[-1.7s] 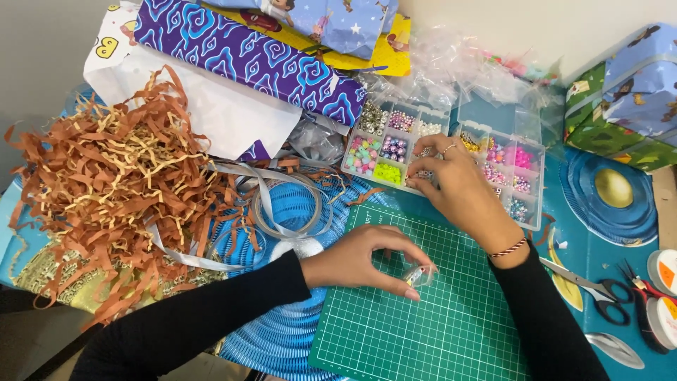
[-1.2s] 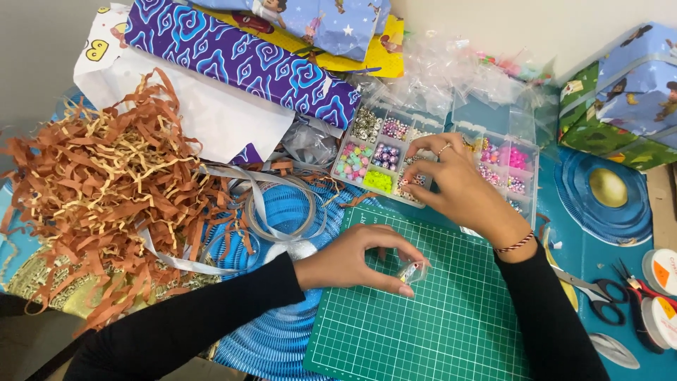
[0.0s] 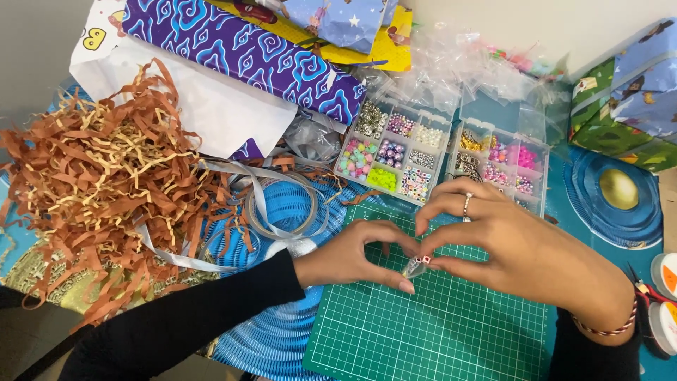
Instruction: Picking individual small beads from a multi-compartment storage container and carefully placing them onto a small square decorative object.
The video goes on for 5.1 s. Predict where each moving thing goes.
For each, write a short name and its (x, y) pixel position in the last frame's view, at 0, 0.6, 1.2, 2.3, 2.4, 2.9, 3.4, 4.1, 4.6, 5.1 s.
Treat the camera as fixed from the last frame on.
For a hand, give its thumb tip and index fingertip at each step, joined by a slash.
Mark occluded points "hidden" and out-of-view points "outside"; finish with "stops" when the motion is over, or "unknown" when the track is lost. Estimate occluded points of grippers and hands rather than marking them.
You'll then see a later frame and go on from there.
small clear plastic bag of beads: (415, 268) (416, 268) (414, 266) (403, 250) (402, 249) (404, 247) (411, 252) stops
left hand: (407, 290)/(423, 256) (407, 290)/(427, 256) (408, 296)/(424, 254) (406, 243)/(427, 247) (404, 238)/(423, 238) (410, 252)/(420, 248) (403, 243)/(423, 237) (409, 251)/(423, 235) (405, 242)/(402, 246) (402, 241)/(408, 242)
right hand: (430, 271)/(419, 262) (438, 188)/(440, 186) (437, 183)/(438, 183) (423, 244)/(421, 241) (415, 254)/(423, 234) (422, 246)/(424, 241) (432, 246)/(428, 244) (433, 252)/(429, 247) (432, 252)/(427, 244) (438, 249)/(430, 244)

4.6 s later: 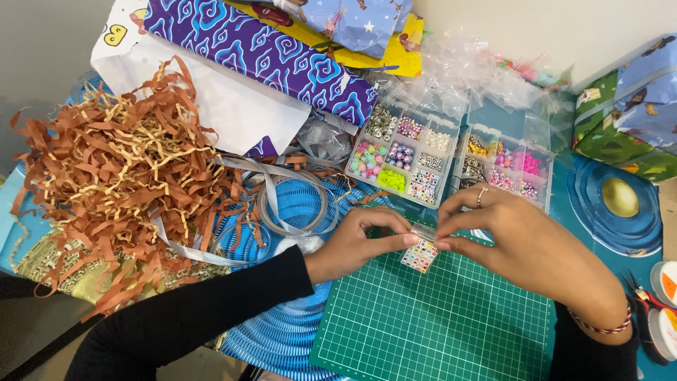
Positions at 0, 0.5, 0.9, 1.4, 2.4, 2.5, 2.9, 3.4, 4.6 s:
small clear plastic bag of beads: (421, 251) (422, 249) (420, 251) (418, 251) (401, 251) (400, 248) (399, 244) (398, 244) (402, 250)
left hand: (414, 241)/(411, 246) (412, 240)/(416, 241) (412, 240)/(411, 244) (410, 242)/(412, 242) (398, 248)/(424, 241) (395, 244)/(423, 238) (391, 242)/(422, 234) (392, 246)/(422, 236) (401, 253)/(425, 243)
right hand: (440, 251)/(435, 244) (446, 249)/(437, 245) (442, 250)/(437, 247) (436, 251)/(434, 251) outside outside unknown

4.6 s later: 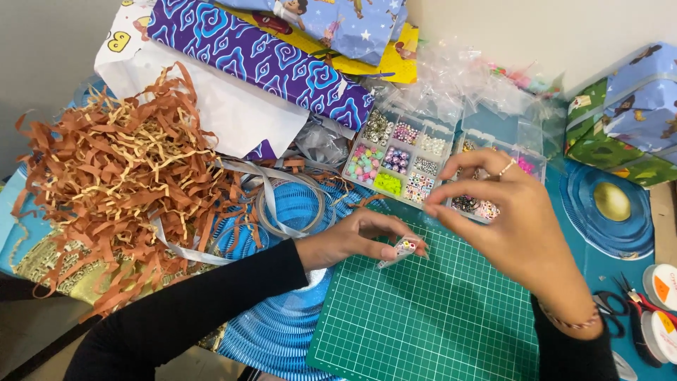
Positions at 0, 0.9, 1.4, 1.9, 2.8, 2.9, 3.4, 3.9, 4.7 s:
small clear plastic bag of beads: (399, 251) (408, 248) (407, 238) (401, 237) (410, 244) (408, 243) (402, 246) (397, 253) (405, 247)
left hand: (397, 254)/(422, 245) (405, 242)/(418, 231) (409, 245)/(411, 234) (406, 242)/(409, 236) (407, 239)/(413, 236) (405, 237)/(411, 237) (402, 232)/(406, 240) (398, 243)/(388, 246) (401, 229)/(396, 235)
right hand: (431, 210)/(428, 207) (421, 250)/(419, 244) (423, 242)/(417, 236) (417, 243)/(412, 236) (424, 239)/(423, 205) (426, 238)/(419, 212) (413, 244)/(412, 226) (403, 250)/(399, 238) (426, 233)/(425, 225)

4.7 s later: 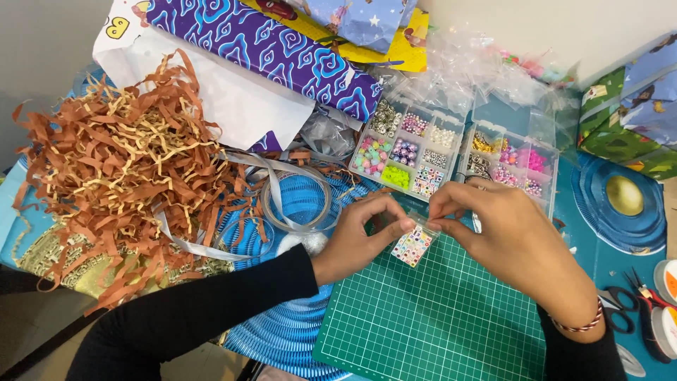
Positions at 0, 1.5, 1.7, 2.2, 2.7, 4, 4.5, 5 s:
small clear plastic bag of beads: (414, 241) (426, 234) (425, 235) (424, 232) (426, 233) stops
left hand: (411, 223)/(404, 229) (414, 229)/(417, 230) (414, 230)/(416, 231) (415, 229)/(416, 231) (414, 229)/(415, 230) (420, 234)/(416, 236) (420, 232)/(418, 235) (420, 234)/(422, 234)
right hand: (436, 227)/(435, 219) (446, 231)/(439, 217) (448, 232)/(438, 220) (450, 230)/(439, 223) (448, 231)/(441, 223) (451, 239)/(443, 230) (441, 236)/(441, 224) (429, 237)/(439, 235)

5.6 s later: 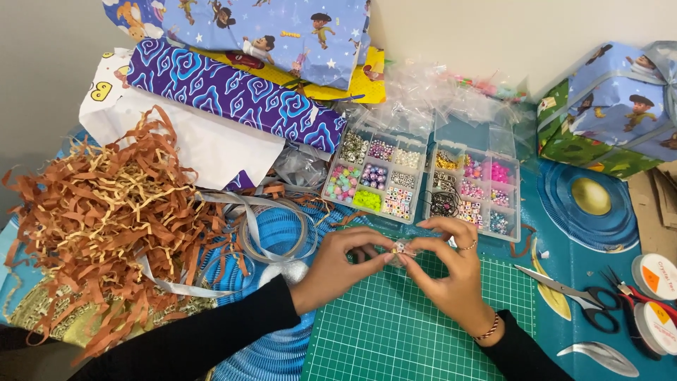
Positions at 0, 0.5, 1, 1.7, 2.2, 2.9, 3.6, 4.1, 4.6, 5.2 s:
small clear plastic bag of beads: (400, 252) (396, 258) (391, 264) (388, 266) (390, 261) (389, 269) (391, 262) (392, 259) stops
right hand: (401, 255)/(407, 250) (399, 260)/(402, 255) (401, 261)/(401, 254) (402, 262)/(396, 254) (401, 260)/(403, 252) (398, 270)/(398, 262) (406, 258)/(400, 251) stops

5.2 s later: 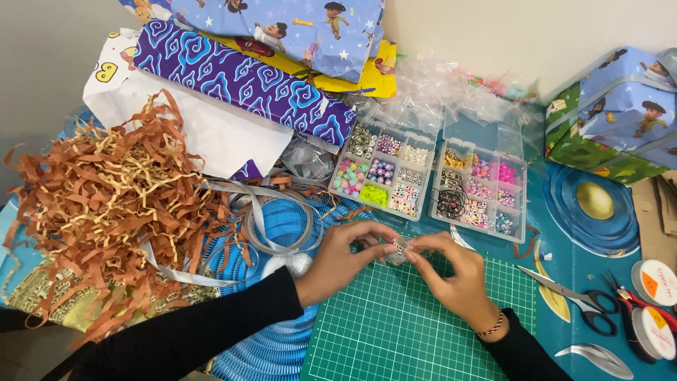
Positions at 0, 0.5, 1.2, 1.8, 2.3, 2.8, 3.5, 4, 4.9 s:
small clear plastic bag of beads: (397, 252) (397, 255) (397, 255) (400, 260) (400, 259) (398, 256) (394, 268) (390, 269) (401, 270)
left hand: (394, 249)/(399, 241) (397, 258)/(402, 240) (394, 253)/(399, 240) (397, 259)/(401, 242) (398, 260)/(400, 243) (395, 256)/(398, 242) (398, 263)/(399, 244) (397, 262)/(395, 238) (399, 255)/(396, 257)
right hand: (408, 257)/(408, 245) (406, 260)/(399, 249) (407, 259)/(403, 244) (413, 263)/(422, 254) (418, 261)/(421, 249) (418, 263)/(416, 254) (407, 259)/(408, 257) (403, 260)/(405, 258) (415, 253)/(413, 256)

